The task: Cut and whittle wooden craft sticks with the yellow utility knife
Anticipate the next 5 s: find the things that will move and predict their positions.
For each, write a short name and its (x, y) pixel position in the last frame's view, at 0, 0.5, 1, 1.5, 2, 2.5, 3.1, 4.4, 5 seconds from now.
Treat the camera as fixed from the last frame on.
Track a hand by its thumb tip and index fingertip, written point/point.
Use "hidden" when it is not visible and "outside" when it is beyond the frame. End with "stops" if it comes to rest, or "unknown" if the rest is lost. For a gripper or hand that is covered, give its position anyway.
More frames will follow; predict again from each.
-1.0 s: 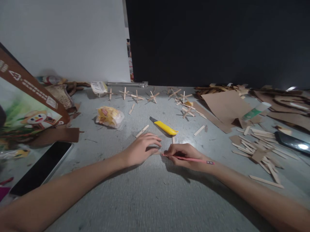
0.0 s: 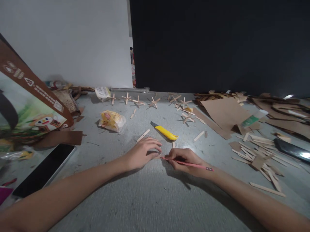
yellow utility knife: (165, 132) (165, 132) (165, 132) (165, 132) (165, 132) (165, 132) (165, 132) (165, 127) (168, 150)
pink pencil: (187, 164) (187, 165) (190, 163) (190, 161) (189, 161) (190, 160) (189, 161) (169, 210) (169, 210)
wooden craft stick: (158, 157) (159, 159) (160, 155) (156, 156) (160, 155) (153, 151) (153, 151) hidden (148, 136)
left hand: (159, 154)/(161, 155) (159, 155)/(161, 155) (155, 155)/(165, 156) (147, 145)/(155, 148) (160, 157)/(154, 159) (146, 138)/(150, 141) (143, 136)/(147, 137) unknown
right hand: (168, 164)/(171, 166) (167, 164)/(169, 167) (172, 158)/(170, 158) (174, 152)/(172, 152) (174, 152)/(171, 151) (175, 151)/(172, 150) (174, 150)/(171, 149) (167, 131)/(167, 131) (168, 157)/(161, 140)

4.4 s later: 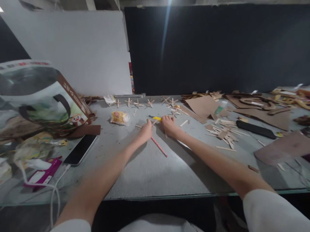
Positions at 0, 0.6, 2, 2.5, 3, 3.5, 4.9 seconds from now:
yellow utility knife: (159, 119) (161, 130) (160, 133) (162, 129) (174, 121) (173, 122) (179, 128)
wooden craft stick: hidden (147, 125) (148, 124) (149, 124) (158, 135) (163, 141) (163, 138)
right hand: (161, 121)/(161, 122) (161, 135)/(156, 126) (161, 137)/(155, 128) (163, 133)/(159, 124) (177, 122)/(175, 120) (174, 125)/(174, 118) (176, 115)/(178, 130)

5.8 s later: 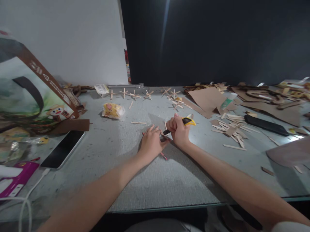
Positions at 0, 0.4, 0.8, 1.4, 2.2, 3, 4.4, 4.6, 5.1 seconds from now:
yellow utility knife: (181, 124) (181, 125) (181, 125) (179, 127) (181, 124) (189, 135) (158, 130) (159, 131) (157, 131)
wooden craft stick: (163, 136) (163, 136) (163, 136) (162, 136) (159, 132) (161, 127) (146, 123) (146, 123) (149, 123)
left hand: (170, 140)/(164, 137) (168, 140)/(164, 138) (169, 140)/(164, 139) (161, 139)/(163, 135) (148, 134)/(158, 125) (170, 136)/(165, 125) (152, 128)/(149, 113) (152, 129)/(150, 115) (148, 131)/(153, 120)
right hand: (176, 111)/(177, 128) (176, 112)/(177, 129) (174, 113)/(177, 130) (171, 115)/(178, 128) (168, 115)/(176, 128) (189, 125)/(180, 136) (157, 133)/(153, 133) (156, 132)/(156, 138) (156, 134)/(155, 140)

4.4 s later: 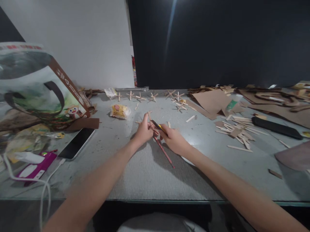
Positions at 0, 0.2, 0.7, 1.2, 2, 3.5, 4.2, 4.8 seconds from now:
left hand: (155, 127)/(153, 113) (155, 128)/(154, 115) (152, 130)/(157, 119) (152, 131)/(157, 120) (153, 133)/(158, 121) (153, 131)/(159, 121) stops
right hand: (160, 131)/(156, 131) (159, 130)/(159, 136) stops

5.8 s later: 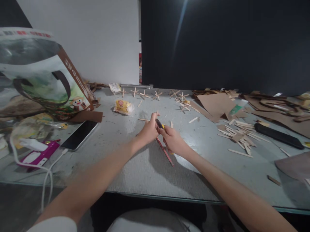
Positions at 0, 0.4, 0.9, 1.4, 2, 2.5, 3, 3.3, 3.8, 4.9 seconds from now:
yellow utility knife: (163, 127) (163, 126) (165, 126) (164, 126) (163, 125) (174, 119) (174, 120) (175, 120) (174, 120) (174, 124)
wooden craft stick: (157, 119) (158, 120) (158, 119) (157, 119) (156, 119) (162, 123) (162, 123) (163, 122) (162, 122) (162, 119)
left hand: (157, 128)/(161, 116) (154, 127)/(163, 114) (155, 126)/(163, 114) (155, 127)/(163, 115) (152, 123)/(159, 114) (158, 129)/(161, 119) (163, 122)/(160, 124) (163, 118)/(161, 122) (163, 115)/(160, 123) (165, 121)/(163, 123)
right hand: (159, 129)/(161, 135) (160, 128)/(160, 133) (162, 128)/(162, 134) (160, 130)/(162, 134) (162, 131)/(164, 136) (167, 121)/(170, 124) (168, 123)/(174, 129) (167, 122)/(172, 129) (165, 121)/(171, 128) (163, 120)/(170, 129)

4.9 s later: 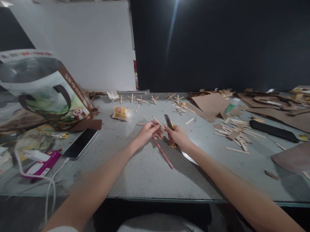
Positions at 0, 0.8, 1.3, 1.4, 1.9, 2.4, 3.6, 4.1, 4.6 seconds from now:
yellow utility knife: (171, 126) (170, 125) (171, 124) (170, 124) (172, 124) (170, 131) (170, 133) (167, 133) (162, 131)
wooden craft stick: (159, 123) (158, 125) (159, 124) (160, 127) (159, 133) stops
left hand: (162, 124)/(160, 126) (160, 126)/(158, 128) (159, 124)/(156, 120) (162, 128)/(158, 121) (162, 134)/(160, 128) (163, 136)/(160, 133) (165, 136)/(160, 135) (164, 138)/(160, 136) (163, 139)/(159, 134)
right hand: (160, 124)/(167, 131) (162, 126)/(167, 133) (165, 126)/(168, 133) (165, 127)/(168, 134) (168, 126)/(169, 127) (169, 131)/(169, 137) (170, 134)/(170, 142) (170, 134)/(170, 139) (165, 132)/(163, 132)

